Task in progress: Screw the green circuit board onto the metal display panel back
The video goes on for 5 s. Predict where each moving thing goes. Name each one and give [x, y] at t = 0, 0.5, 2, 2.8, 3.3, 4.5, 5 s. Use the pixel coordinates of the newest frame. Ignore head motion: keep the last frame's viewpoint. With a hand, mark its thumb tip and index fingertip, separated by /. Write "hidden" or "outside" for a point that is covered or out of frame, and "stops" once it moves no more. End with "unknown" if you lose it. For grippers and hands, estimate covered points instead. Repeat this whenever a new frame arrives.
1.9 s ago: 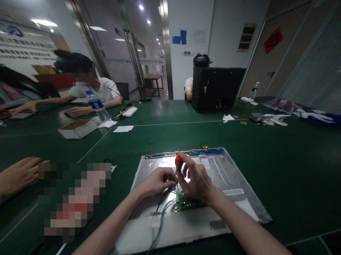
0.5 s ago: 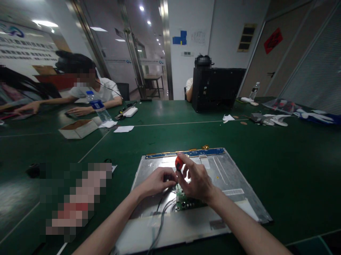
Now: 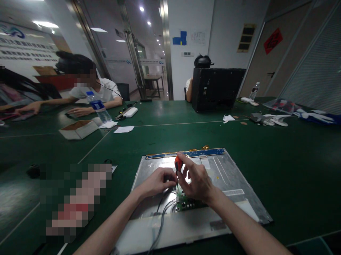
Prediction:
right hand: [180, 174]/[178, 155] [177, 174]/[177, 157] [178, 173]/[180, 155] [178, 173]/[180, 155] [179, 171]/[177, 156] [181, 171]/[179, 154] [177, 165]/[173, 156]

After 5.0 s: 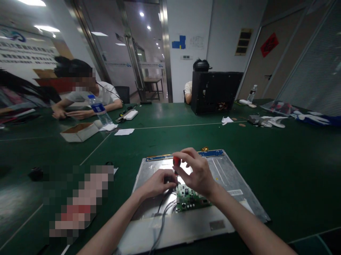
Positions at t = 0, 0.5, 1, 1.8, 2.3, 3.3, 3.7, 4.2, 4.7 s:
right hand: [177, 167]/[174, 158] [161, 162]/[170, 164] [171, 171]/[173, 164] [172, 165]/[178, 163] [172, 168]/[178, 165] [171, 170]/[177, 165] [172, 174]/[175, 165] [172, 173]/[175, 165] [174, 171]/[177, 164]

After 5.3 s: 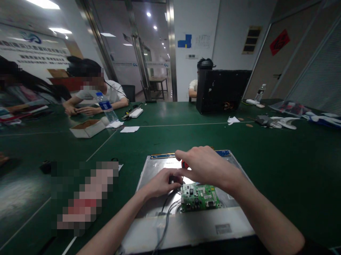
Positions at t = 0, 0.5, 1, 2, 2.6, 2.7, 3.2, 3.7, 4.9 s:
right hand: [177, 170]/[181, 164] [184, 169]/[183, 164] [184, 169]/[184, 165] [180, 168]/[181, 162] [177, 171]/[181, 164] [178, 168]/[182, 163] [180, 170]/[180, 164] stops

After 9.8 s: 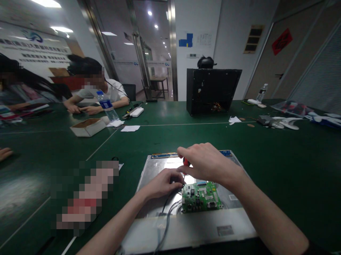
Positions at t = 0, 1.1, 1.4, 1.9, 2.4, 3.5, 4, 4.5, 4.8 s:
red and black screwdriver: [186, 165] [184, 166] [184, 166] [185, 165] [185, 165] [192, 159] [198, 156] stops
left hand: [182, 186]/[184, 188] [183, 186]/[184, 187] [183, 187]/[184, 188] [183, 187]/[183, 188] [182, 187]/[183, 188] [174, 173]/[175, 176] [177, 191]/[179, 194] [180, 206]/[183, 212] [181, 208]/[182, 214]
right hand: [179, 167]/[183, 161] [183, 166]/[181, 164] [182, 165]/[181, 162] [182, 166]/[182, 162] [182, 165]/[182, 161] [187, 160]/[188, 155] [194, 157]/[194, 151] stops

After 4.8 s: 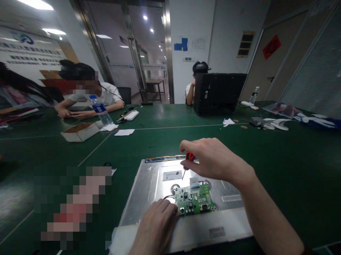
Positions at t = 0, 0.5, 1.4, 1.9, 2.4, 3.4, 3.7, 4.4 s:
red and black screwdriver: [188, 161] [188, 162] [186, 166] [185, 172] [184, 183] [176, 200] [177, 202] [175, 199]
left hand: [174, 212]/[175, 218] [169, 218]/[177, 219] [174, 217]/[177, 221] [172, 217]/[177, 221] [173, 217]/[178, 222] stops
right hand: [184, 163]/[184, 157] [184, 164]/[184, 157] [182, 169]/[180, 161] [181, 178]/[177, 168] [182, 188]/[175, 181] [178, 203]/[170, 198] [179, 206]/[171, 202] [177, 205]/[174, 200]

